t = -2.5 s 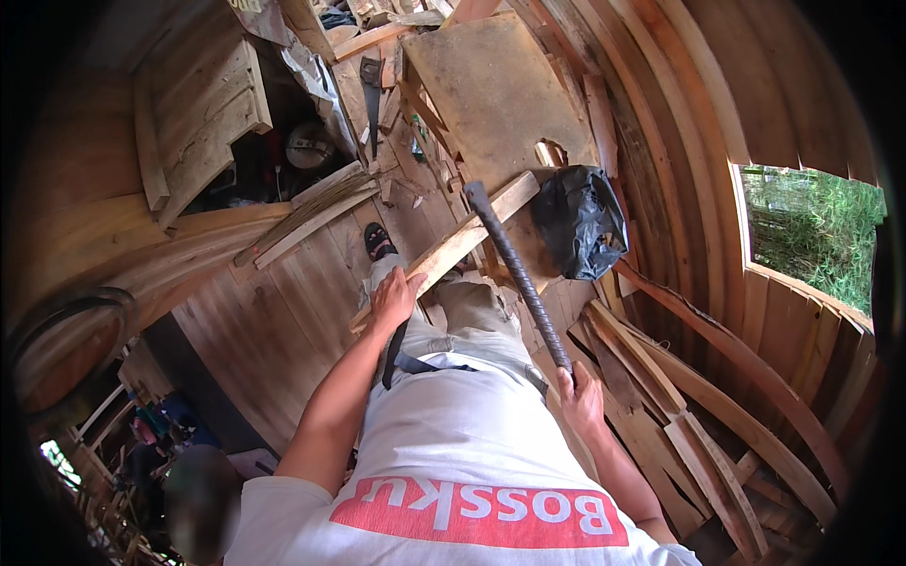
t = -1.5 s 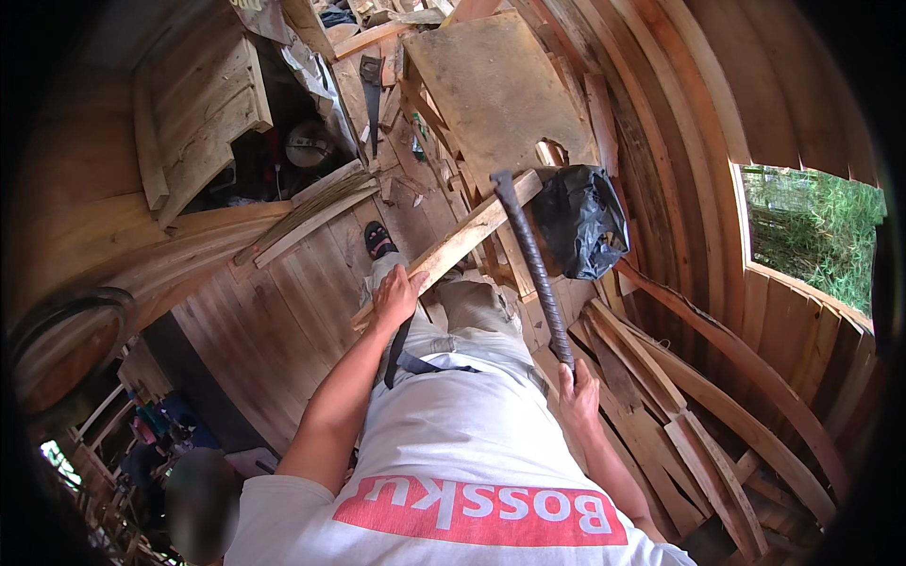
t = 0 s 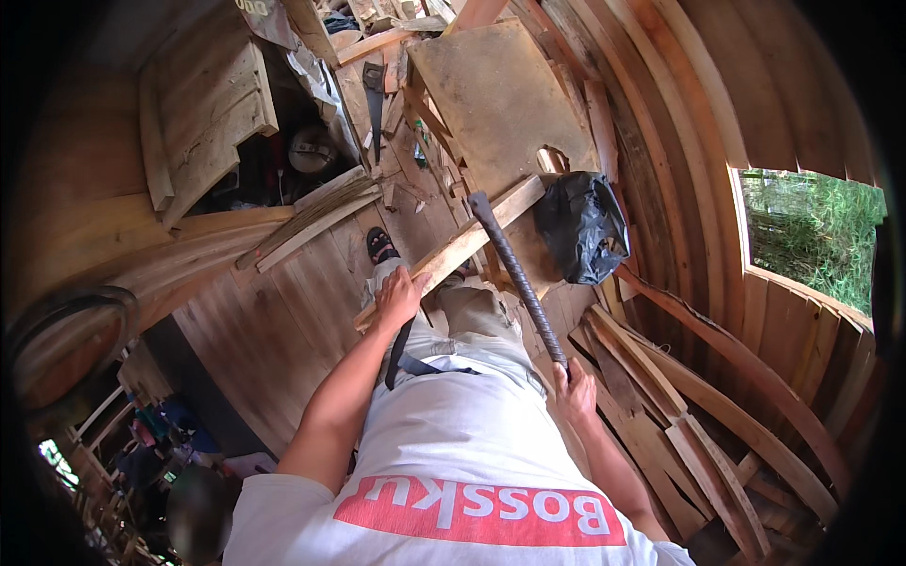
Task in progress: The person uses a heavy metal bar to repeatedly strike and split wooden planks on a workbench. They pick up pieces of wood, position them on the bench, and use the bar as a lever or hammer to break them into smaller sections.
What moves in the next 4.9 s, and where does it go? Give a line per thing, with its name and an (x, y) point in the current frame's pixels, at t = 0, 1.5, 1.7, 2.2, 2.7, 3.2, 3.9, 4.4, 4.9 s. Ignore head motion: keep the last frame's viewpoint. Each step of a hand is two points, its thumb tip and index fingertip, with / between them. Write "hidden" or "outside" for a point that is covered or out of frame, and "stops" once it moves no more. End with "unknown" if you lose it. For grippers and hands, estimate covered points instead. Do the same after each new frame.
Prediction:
ribbed metal crowbar: (538, 314) (546, 310) (551, 296) (548, 297) (551, 293) (554, 300) (539, 322) (538, 320) (543, 311)

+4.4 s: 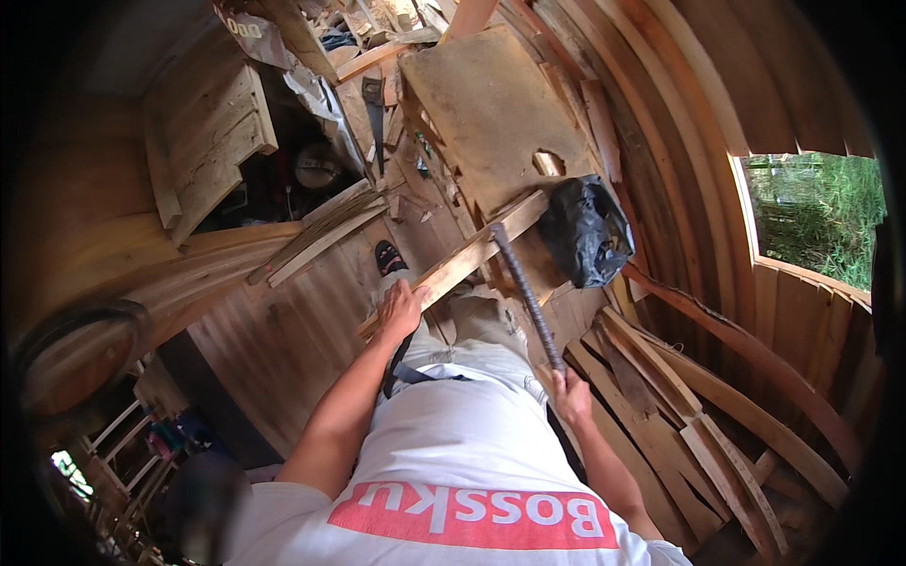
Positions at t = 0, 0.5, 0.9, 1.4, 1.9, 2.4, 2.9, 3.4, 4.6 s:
ribbed metal crowbar: (541, 325) (546, 316) (535, 317) (573, 298) (583, 284) (541, 305) (520, 323) (554, 319) (545, 308)
pale wooden plank: (459, 263) (460, 261) (458, 260) (472, 258) (457, 261) (399, 196) (320, 227) (297, 216) (397, 262)
left hand: (426, 288)/(406, 285) (425, 286)/(407, 285) (425, 286)/(406, 286) (443, 296)/(429, 282) (447, 289)/(420, 283) (414, 259)/(385, 222) (347, 235)/(339, 217) (321, 222)/(308, 201) (374, 264)/(387, 258)
right hand: (556, 371)/(564, 381) (561, 365)/(569, 373) (549, 364)/(559, 373) (570, 343)/(571, 359) (567, 334)/(563, 354) (542, 360)/(546, 374) (517, 387)/(525, 399) (542, 374)/(540, 388) (559, 356)/(566, 368)

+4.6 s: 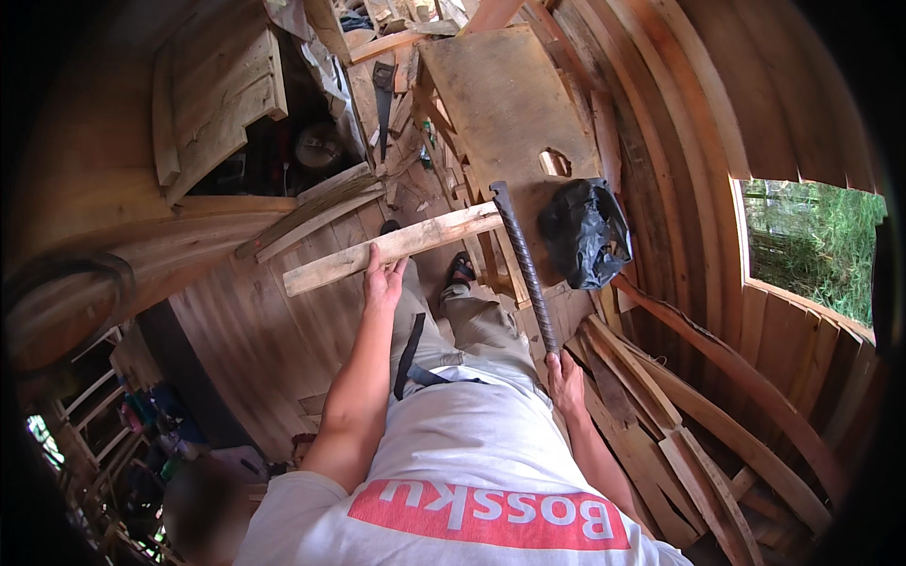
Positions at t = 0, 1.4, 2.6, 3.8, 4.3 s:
ribbed metal crowbar: (539, 304) (542, 293) (537, 289) (579, 328) (581, 327)
pale wooden plank: (394, 245) (394, 238) (389, 237) (514, 193) (500, 185)
left hand: (370, 244)/(383, 240) (367, 239)/(377, 237) (370, 231)/(375, 230) (502, 199)/(518, 192) (490, 220)/(509, 200)
right hand: (551, 353)/(556, 367) (553, 352)/(557, 365) (551, 354)/(559, 364) (567, 382)/(564, 399) (567, 390)/(575, 408)

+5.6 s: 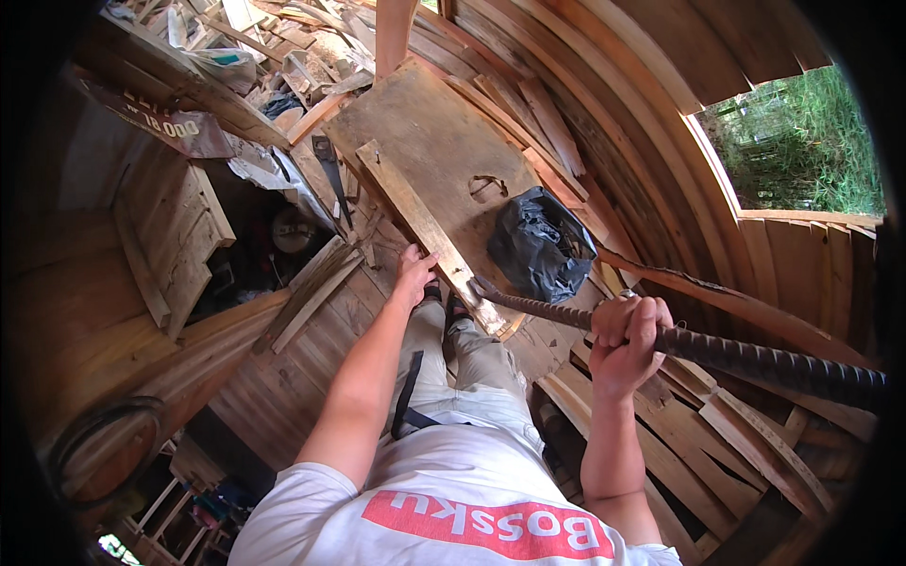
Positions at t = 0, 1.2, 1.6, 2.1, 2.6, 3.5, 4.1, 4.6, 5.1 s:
ribbed metal crowbar: (630, 331) (584, 332) (562, 354) (542, 399) (534, 410) (535, 405) (510, 398) (508, 406) (502, 406)
pale wooden plank: (432, 236) (420, 233) (421, 230) (416, 227) (412, 223) (412, 223) (415, 234) stops
small rusty nail: (459, 270) hidden hidden hidden hidden hidden hidden hidden (424, 298)
left hand: (437, 252)/(432, 244) (427, 254)/(422, 248) (432, 255)/(429, 261) (431, 255)/(429, 262) (445, 287)/(442, 265) (527, 418)/(537, 398) (408, 192)/(371, 174) stops
right hand: (648, 299)/(632, 331) (634, 313)/(609, 344) (602, 351)/(584, 374) (580, 430)/(574, 418) (564, 441)/(558, 426) (560, 455)/(576, 457) (540, 467)/(557, 475) (537, 470)/(554, 479) (540, 470)/(548, 474)

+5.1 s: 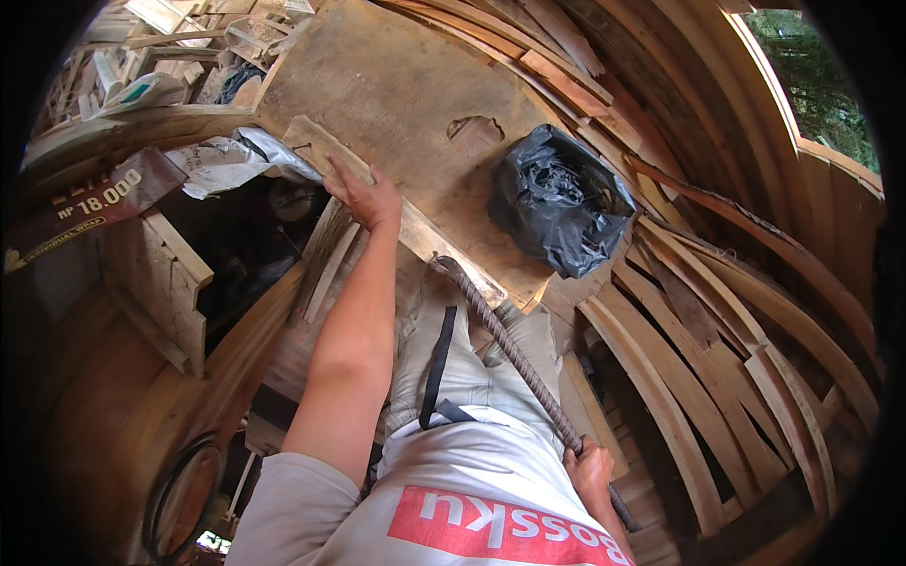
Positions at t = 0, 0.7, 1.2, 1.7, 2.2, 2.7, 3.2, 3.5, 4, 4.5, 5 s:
ribbed metal crowbar: (532, 379) (532, 370) (528, 361) (515, 349) (509, 341) (515, 331) (528, 337) (538, 359) (550, 352) (502, 296) (464, 261)
pale wooden plank: (396, 214) (393, 211) (394, 214) (391, 217) (391, 220) (393, 219) (412, 224) (412, 224) (412, 224) (396, 206) (395, 202)
small rusty nail: (435, 258) (435, 264) (425, 266) (407, 264) (395, 258) (409, 265) (432, 276) (559, 221) hidden hidden hidden
left hand: (374, 167)/(324, 156) (372, 169)/(323, 157) (370, 167)/(321, 157) (363, 168)/(317, 154) (360, 166)/(314, 153) (351, 177)/(312, 169) (410, 277)/(432, 264) (541, 227)/(549, 221) (477, 204)/(470, 183) (403, 205)/(359, 189) (421, 208)/(378, 188)
right hand: (572, 450)/(580, 453) (572, 429)/(581, 427) (574, 409)/(581, 409) (564, 391)/(569, 392) (557, 377)/(562, 377) (564, 366)/(572, 366) (569, 378)/(579, 376) (574, 402)/(585, 400) (576, 409)/(586, 407) (563, 386)/(577, 382) (527, 360)/(553, 356)

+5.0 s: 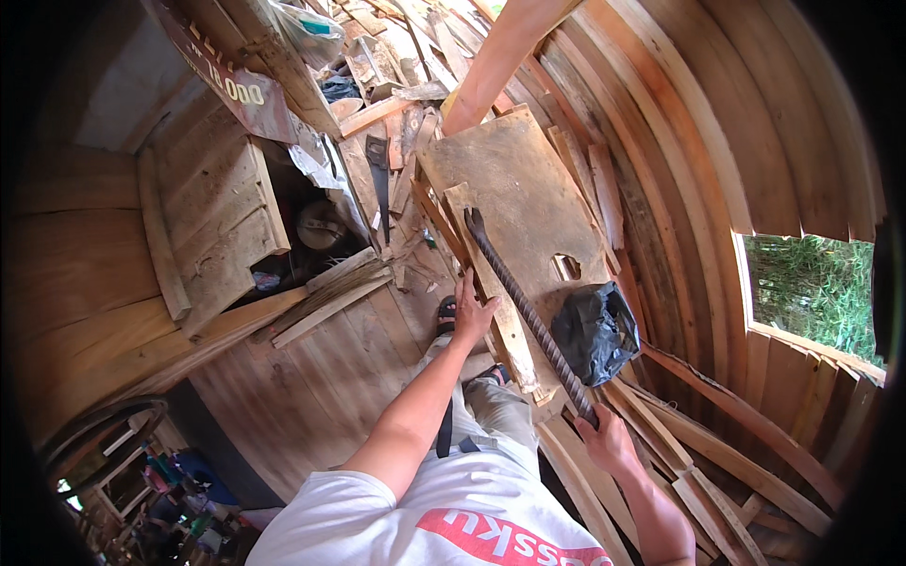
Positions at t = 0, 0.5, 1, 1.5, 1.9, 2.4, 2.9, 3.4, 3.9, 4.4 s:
ribbed metal crowbar: (549, 347) (543, 344) (523, 336) (514, 340) (505, 340) (499, 337) (498, 332) (495, 344) (497, 347) (496, 336)
left hand: (499, 300)/(470, 269) (499, 299)/(470, 267) (488, 297)/(465, 265) (470, 219)/(465, 197) (464, 221)/(460, 195) (464, 223)/(459, 197) (466, 224)/(459, 197) (466, 225)/(460, 195) (465, 223)/(464, 204) (472, 217)/(468, 208)
right hand: (577, 420)/(590, 423) (570, 425)/(584, 428) (543, 417)/(553, 419) (531, 412)/(542, 415) (525, 408)/(537, 412) (517, 401)/(530, 403) (513, 393)/(524, 396) (520, 421)/(530, 420) (523, 434)/(530, 435) (510, 426)/(518, 434)

